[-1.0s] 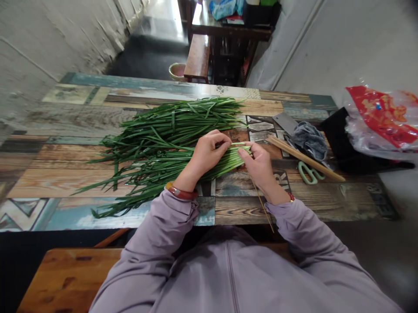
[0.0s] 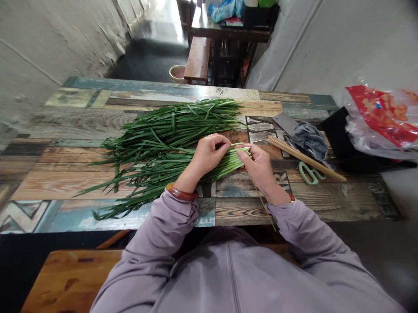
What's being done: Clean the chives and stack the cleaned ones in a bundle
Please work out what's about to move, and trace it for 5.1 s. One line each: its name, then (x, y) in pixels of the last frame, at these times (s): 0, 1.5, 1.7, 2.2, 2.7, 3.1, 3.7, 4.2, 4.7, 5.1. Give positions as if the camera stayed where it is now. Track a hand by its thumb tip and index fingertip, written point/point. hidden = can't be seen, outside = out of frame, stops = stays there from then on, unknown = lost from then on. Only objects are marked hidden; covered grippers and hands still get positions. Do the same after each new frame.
aligned bundle of chives: (171, 170) (172, 170) (170, 171) (169, 172) (169, 172) (170, 171) (169, 171) (169, 165) (165, 166) (161, 171)
thin bamboo skewer: (260, 197) (262, 197) (262, 198) (260, 197) (259, 197) (258, 198) (258, 195) (257, 182) (252, 185) (248, 188)
left hand: (229, 145)/(231, 149) (230, 146)/(233, 150) (230, 147)/(233, 152) (228, 146)/(231, 151) (228, 146)/(231, 151) (230, 147)/(232, 153) (233, 151)/(235, 151) (224, 141)/(224, 147) (224, 140)/(221, 148) (220, 136)/(220, 136)
right hand: (236, 151)/(235, 149) (236, 152)/(234, 150) (236, 152)/(234, 150) (235, 153)/(239, 140) (235, 154)/(237, 143) (235, 154)/(237, 145) (238, 150)/(237, 147) (246, 145)/(237, 154) (234, 152)/(230, 159) (233, 151)/(229, 160)

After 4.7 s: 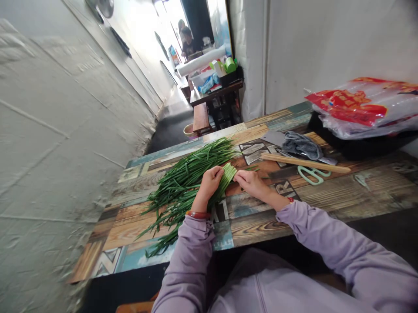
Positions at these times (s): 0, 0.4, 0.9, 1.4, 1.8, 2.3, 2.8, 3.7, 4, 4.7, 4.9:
aligned bundle of chives: (188, 201) (185, 205) (195, 203) (194, 204) (196, 204) (195, 204) (196, 204) (194, 206) stops
thin bamboo skewer: (257, 200) (255, 203) (252, 207) (257, 203) (260, 207) (262, 210) (259, 206) (261, 206) (260, 205) (258, 203) (255, 199)
left hand: (224, 170)/(225, 176) (219, 169)/(220, 169) (235, 184)/(237, 184) (231, 173)/(233, 182) (235, 176)/(234, 181) (227, 174)/(230, 177) (230, 179)/(237, 183) (223, 169)/(227, 171) (227, 172)/(230, 177) (223, 167)/(226, 168) (221, 164)/(220, 159)

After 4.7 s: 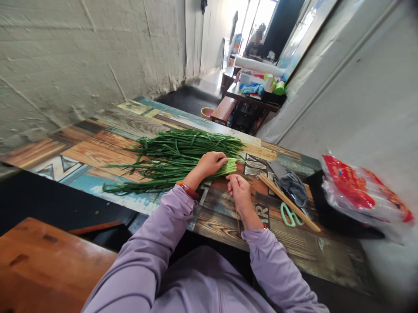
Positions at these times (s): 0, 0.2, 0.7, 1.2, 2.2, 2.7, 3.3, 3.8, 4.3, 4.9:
left hand: (226, 159)/(227, 163) (227, 155)/(228, 152) (222, 167)/(226, 153) (223, 168)/(226, 161) (228, 173)/(226, 174) (231, 175)/(226, 178) (226, 173)/(222, 175) (225, 173)/(223, 171) (226, 171)/(225, 172) (227, 174)/(228, 168)

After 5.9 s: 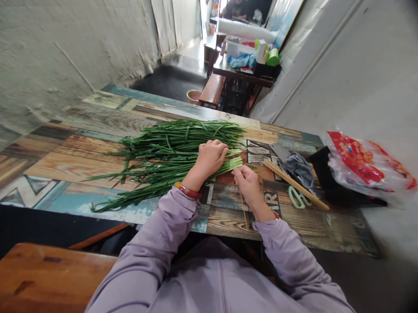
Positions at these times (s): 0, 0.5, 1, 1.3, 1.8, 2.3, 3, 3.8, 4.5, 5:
left hand: (226, 149)/(228, 151) (228, 156)/(224, 165) (228, 158)/(227, 164) (233, 163)/(231, 170) (235, 165)/(232, 171) (233, 162)/(232, 166) (226, 153)/(226, 157) (227, 154)/(225, 158) (229, 156)/(227, 160) (231, 157)/(229, 161)
right hand: (232, 168)/(232, 174) (234, 169)/(233, 176) (237, 164)/(235, 172) (240, 158)/(238, 167) (237, 159)/(238, 169) (249, 156)/(237, 168) (240, 158)/(235, 170) (236, 159)/(233, 168) (237, 158)/(235, 165) (237, 160)/(237, 165)

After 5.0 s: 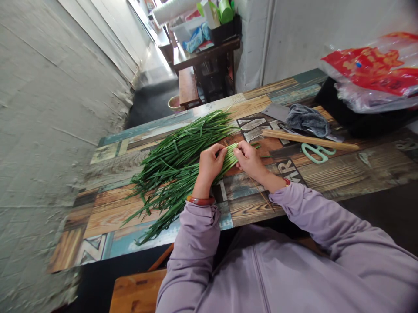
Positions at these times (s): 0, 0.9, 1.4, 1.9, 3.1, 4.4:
aligned bundle of chives: (182, 186) (180, 186) (181, 188) (181, 189) (193, 184) (209, 191)
thin bamboo skewer: hidden (260, 185) hidden hidden (274, 186) (279, 197)
left hand: (226, 149)/(227, 153) (222, 147)/(225, 146) (226, 149)/(228, 155) (226, 151)/(230, 155) (161, 201)/(162, 173) (203, 154)/(206, 150)

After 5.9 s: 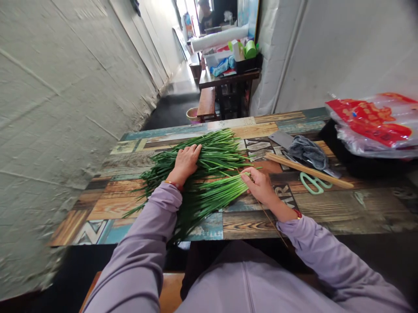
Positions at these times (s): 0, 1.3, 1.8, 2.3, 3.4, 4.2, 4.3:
aligned bundle of chives: (205, 198) (202, 193) (188, 194) stops
thin bamboo skewer: (270, 218) (255, 208) (257, 213) (258, 210) (261, 210) stops
left hand: (195, 164)/(201, 146) (218, 161)/(221, 161) (223, 168)/(226, 169) (225, 162)/(226, 164) (230, 163)/(232, 168) stops
right hand: (242, 175)/(241, 176) (238, 165)/(237, 167) (237, 170)/(236, 172) (238, 167)/(236, 168) (236, 167)/(233, 166) stops

